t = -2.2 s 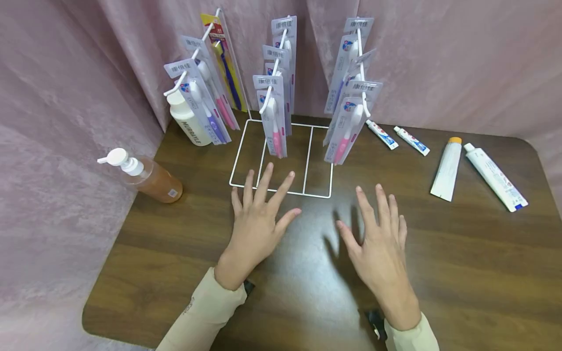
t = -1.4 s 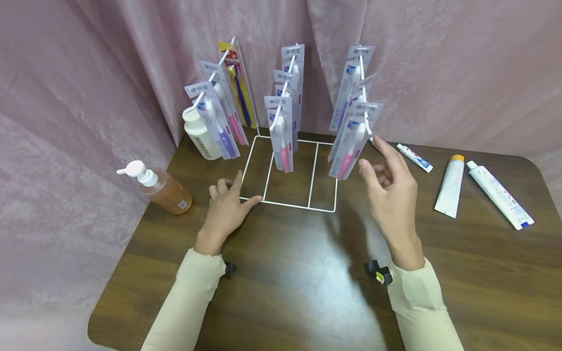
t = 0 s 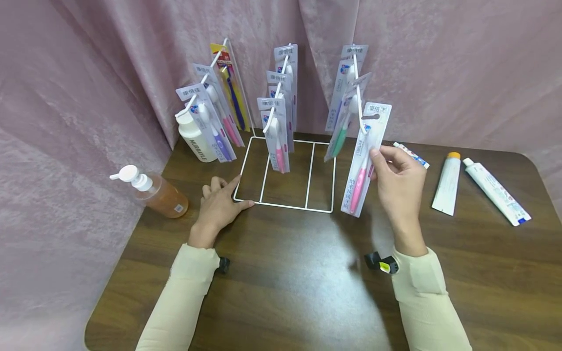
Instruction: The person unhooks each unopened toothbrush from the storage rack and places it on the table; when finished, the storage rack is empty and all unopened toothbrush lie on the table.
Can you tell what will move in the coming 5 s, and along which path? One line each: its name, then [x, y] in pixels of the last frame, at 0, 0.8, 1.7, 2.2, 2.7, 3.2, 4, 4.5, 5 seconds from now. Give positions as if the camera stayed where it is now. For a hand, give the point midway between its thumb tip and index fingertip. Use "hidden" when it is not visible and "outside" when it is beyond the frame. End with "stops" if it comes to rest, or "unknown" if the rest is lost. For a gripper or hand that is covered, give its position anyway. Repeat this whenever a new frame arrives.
packaged pink toothbrush: [365, 159] [353, 184] [345, 192] stops
packaged green toothbrush: [346, 117] [346, 117] [346, 117] [346, 117] [346, 117] [346, 117] [343, 120] [354, 119] [370, 140]
right hand: [368, 150] [355, 168] [346, 175] [346, 179] [347, 181] [352, 167] [345, 126] [353, 126] [371, 140]

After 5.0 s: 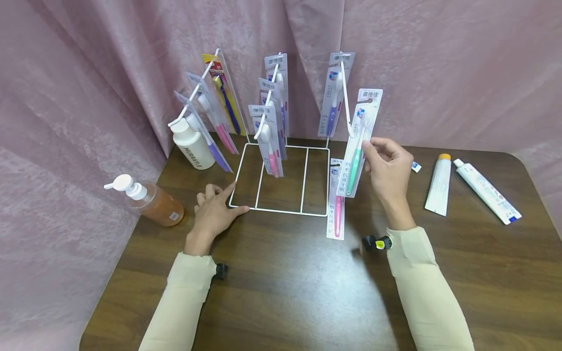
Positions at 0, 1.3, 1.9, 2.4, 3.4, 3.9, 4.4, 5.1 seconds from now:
packaged green toothbrush: [359, 143] [354, 198] stops
packaged purple toothbrush: [335, 96] [335, 96] [335, 96] [335, 96] [334, 95] [350, 96] [365, 149] [371, 193]
right hand: [362, 144] [356, 189] [356, 191] [358, 189] [332, 106] [348, 104] [365, 145] [369, 184]

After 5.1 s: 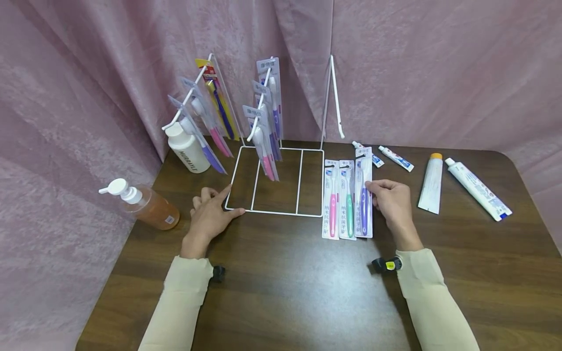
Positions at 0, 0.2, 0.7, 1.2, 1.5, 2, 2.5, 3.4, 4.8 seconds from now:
packaged purple toothbrush: [364, 192] [364, 196] [365, 200] [364, 201] [364, 202] [363, 203] [370, 205] stops
packaged pink toothbrush: [263, 143] [263, 143] [263, 143] [263, 143] [263, 143] [263, 143] [263, 143] [261, 144] [349, 188]
right hand: [363, 184] [363, 188] [364, 191] [365, 194] [365, 194] [366, 196] [343, 170] [261, 148] [347, 173]

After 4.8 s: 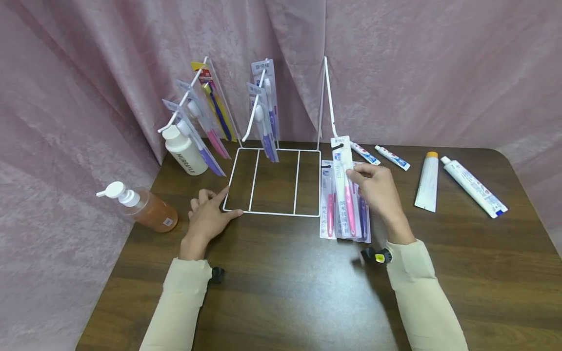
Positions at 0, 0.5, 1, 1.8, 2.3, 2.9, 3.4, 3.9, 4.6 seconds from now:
packaged pink toothbrush: [346, 187] [378, 203] [377, 208] [378, 208] [378, 208] [378, 208] [377, 208] stops
right hand: [344, 173] [376, 187] [376, 194] [378, 196] [378, 197] [378, 196] [380, 195] [301, 143] [265, 127]

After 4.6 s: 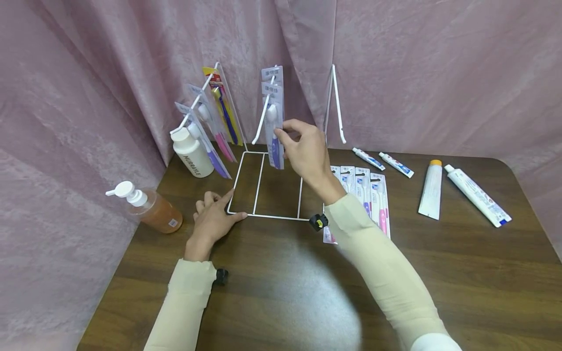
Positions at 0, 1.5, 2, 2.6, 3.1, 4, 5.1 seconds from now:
packaged purple toothbrush: [273, 127] [400, 209] [399, 217] [399, 218] [399, 220] [391, 207] [391, 207]
packaged purple toothbrush: [276, 82] [276, 82] [276, 82] [276, 82] [276, 82] [276, 82] [264, 111]
right hand: [272, 131] [398, 194] [399, 204] [400, 206] [399, 208] [336, 161] [273, 106]

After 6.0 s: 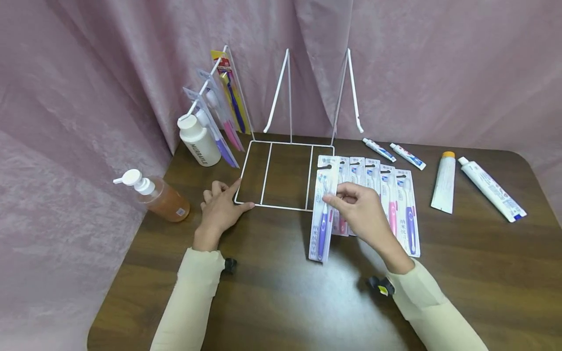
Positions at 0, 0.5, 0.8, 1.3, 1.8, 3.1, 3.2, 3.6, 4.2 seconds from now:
packaged purple toothbrush: [323, 209] [336, 270] [335, 291] [337, 299] [337, 299] [335, 308] stops
right hand: [323, 201] [334, 252] [335, 270] [338, 277] [339, 278] [305, 214] [285, 191] [223, 138] [215, 133]

